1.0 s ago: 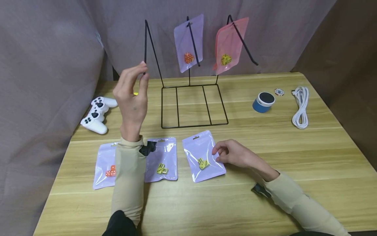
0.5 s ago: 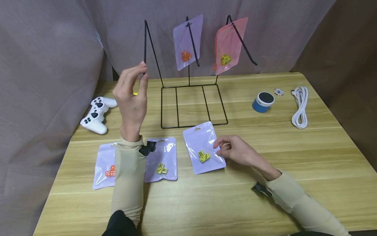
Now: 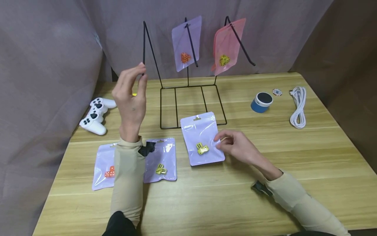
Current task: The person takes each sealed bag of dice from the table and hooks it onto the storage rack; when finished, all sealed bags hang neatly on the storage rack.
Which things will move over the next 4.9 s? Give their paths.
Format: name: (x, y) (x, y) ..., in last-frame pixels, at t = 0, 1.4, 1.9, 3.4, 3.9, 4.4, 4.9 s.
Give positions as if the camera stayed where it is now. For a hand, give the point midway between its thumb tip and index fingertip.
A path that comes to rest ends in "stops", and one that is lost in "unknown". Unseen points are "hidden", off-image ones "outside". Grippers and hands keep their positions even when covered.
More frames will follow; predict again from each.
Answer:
purple bag with yellow dice: (203, 139) (199, 116) (201, 109) (196, 92) (191, 86) (192, 79) (192, 74)
right hand: (221, 144) (219, 126) (223, 120) (217, 104) (211, 98) (211, 91) (211, 86)

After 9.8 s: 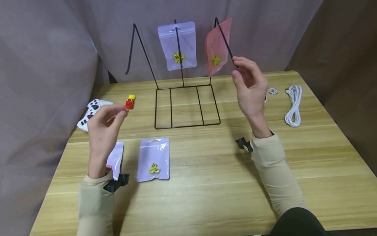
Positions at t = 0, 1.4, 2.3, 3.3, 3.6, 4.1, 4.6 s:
purple bag with orange dice: (115, 159) (106, 162) (111, 152) (126, 112) (131, 105) (134, 96) (136, 90)

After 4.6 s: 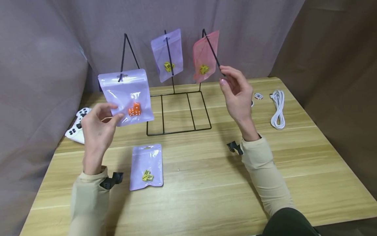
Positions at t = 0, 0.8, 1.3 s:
purple bag with orange dice: (128, 98) (131, 83) (130, 76)
left hand: (127, 111) (130, 97) (130, 89)

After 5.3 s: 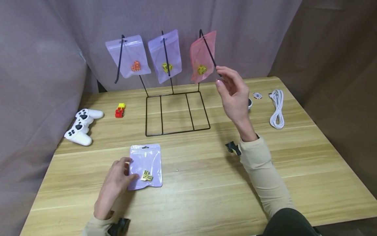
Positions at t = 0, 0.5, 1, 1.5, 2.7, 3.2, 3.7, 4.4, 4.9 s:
purple bag with yellow dice: (145, 167) (143, 165) (144, 158) (141, 146) (124, 107) (124, 101) (125, 91) (125, 77) (127, 66)
left hand: (141, 168) (138, 166) (139, 162) (135, 152) (117, 116) (117, 110) (119, 100) (120, 85) (122, 75)

